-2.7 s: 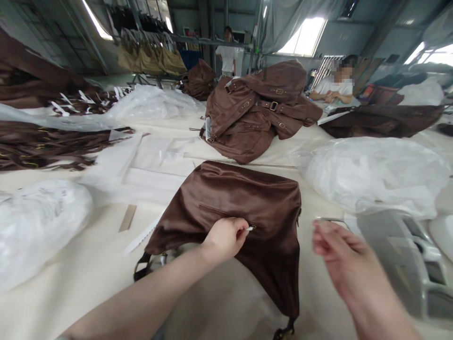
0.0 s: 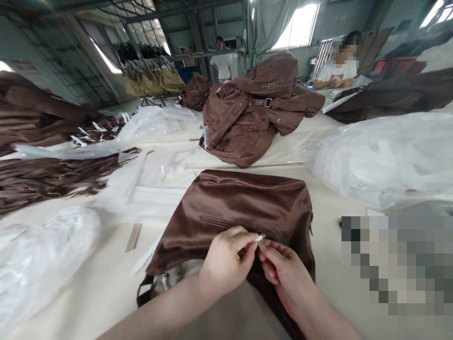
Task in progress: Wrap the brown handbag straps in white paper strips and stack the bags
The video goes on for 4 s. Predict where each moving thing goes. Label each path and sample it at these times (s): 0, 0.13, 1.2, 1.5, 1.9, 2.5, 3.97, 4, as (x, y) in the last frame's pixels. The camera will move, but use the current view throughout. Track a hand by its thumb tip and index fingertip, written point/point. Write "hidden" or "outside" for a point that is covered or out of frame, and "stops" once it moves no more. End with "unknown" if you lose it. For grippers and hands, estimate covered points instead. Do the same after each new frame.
brown leather handbag: (239, 212) (239, 212) (239, 212) (239, 212) (239, 212) (239, 212) (232, 217) (230, 217)
left hand: (253, 243)/(262, 240) (253, 244)/(263, 238) (253, 233)/(258, 232) (261, 237)/(255, 230) (260, 233)/(260, 233) (264, 235)/(261, 231) unknown
right hand: (260, 241)/(262, 256) (261, 240)/(264, 257) (260, 245)/(264, 254) (269, 245)/(270, 252) (272, 241)/(271, 245) (272, 239)/(273, 243) (253, 238)/(250, 240) (253, 238)/(250, 240)

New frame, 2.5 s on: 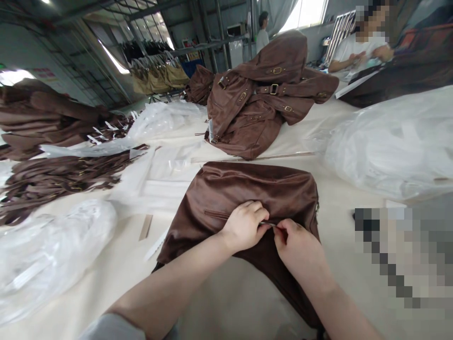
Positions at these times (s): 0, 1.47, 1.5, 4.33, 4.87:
brown leather handbag: (246, 198) (234, 209) (232, 209) hidden hidden
right hand: (278, 230)/(279, 234) (258, 229)/(255, 231) (258, 229)/(255, 231) (278, 160)/(286, 155) (237, 156)/(236, 144)

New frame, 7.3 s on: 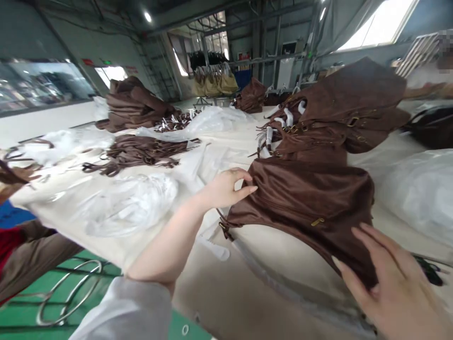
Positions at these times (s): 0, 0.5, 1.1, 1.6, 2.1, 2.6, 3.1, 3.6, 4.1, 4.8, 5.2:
brown leather handbag: (311, 203) (315, 206) (330, 207) (299, 203) (299, 220) (294, 210) stops
small white paper strip: hidden hidden hidden hidden (436, 241) (354, 233) (300, 228) (303, 231) (303, 237) (305, 239) (307, 236)

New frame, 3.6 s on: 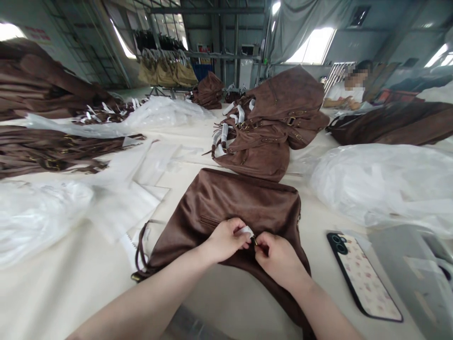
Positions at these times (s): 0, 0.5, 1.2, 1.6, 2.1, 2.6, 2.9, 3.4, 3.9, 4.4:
left hand: (252, 234)/(248, 236) (251, 243)/(249, 249) (247, 236)/(244, 246) (250, 237)/(247, 249) (250, 236)/(250, 243) (247, 241)/(250, 244) (245, 233)/(249, 240) (246, 237)/(249, 242) (246, 246)/(250, 245) (247, 235)/(246, 243)
right hand: (261, 247)/(258, 250) (260, 244)/(259, 251) (257, 242)/(261, 255) (253, 248)/(251, 252) (254, 238)/(248, 249) (256, 239)/(251, 243) (256, 238)/(250, 240) (250, 237)/(251, 249) stops

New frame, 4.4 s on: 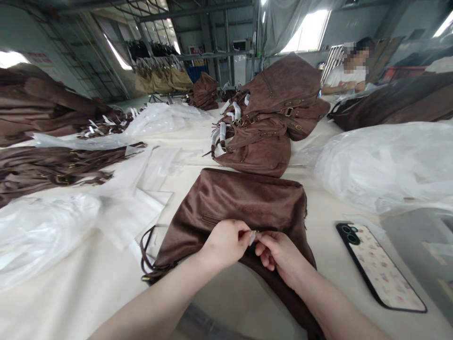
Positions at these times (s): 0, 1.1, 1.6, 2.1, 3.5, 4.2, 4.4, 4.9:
small white paper strip: (252, 237) hidden (253, 233) (254, 232) (254, 238) (261, 232) (259, 229) (258, 230)
right hand: (255, 235)/(255, 245) outside outside outside (254, 241)/(252, 250) (263, 236)/(265, 246) (264, 231)/(264, 241) (261, 230)/(263, 247)

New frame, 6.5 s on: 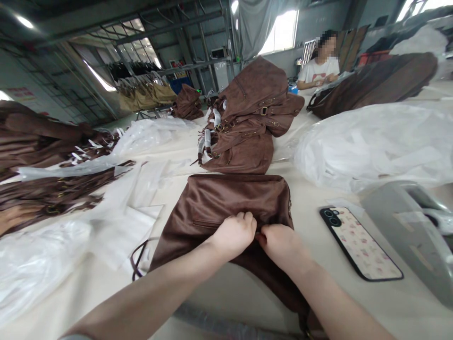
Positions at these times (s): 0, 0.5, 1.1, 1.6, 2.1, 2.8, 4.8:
small white paper strip: (253, 232) (252, 228) (254, 221) hidden hidden hidden hidden
left hand: (248, 228)/(249, 229) (253, 231)/(250, 227) (247, 220)/(247, 220) (234, 218)/(238, 199) unknown
right hand: (260, 234)/(263, 240) (261, 227)/(265, 234) (256, 234)/(257, 240) (251, 238)/(252, 243) (242, 228)/(241, 232) (255, 229)/(254, 236) (304, 219)/(283, 202)

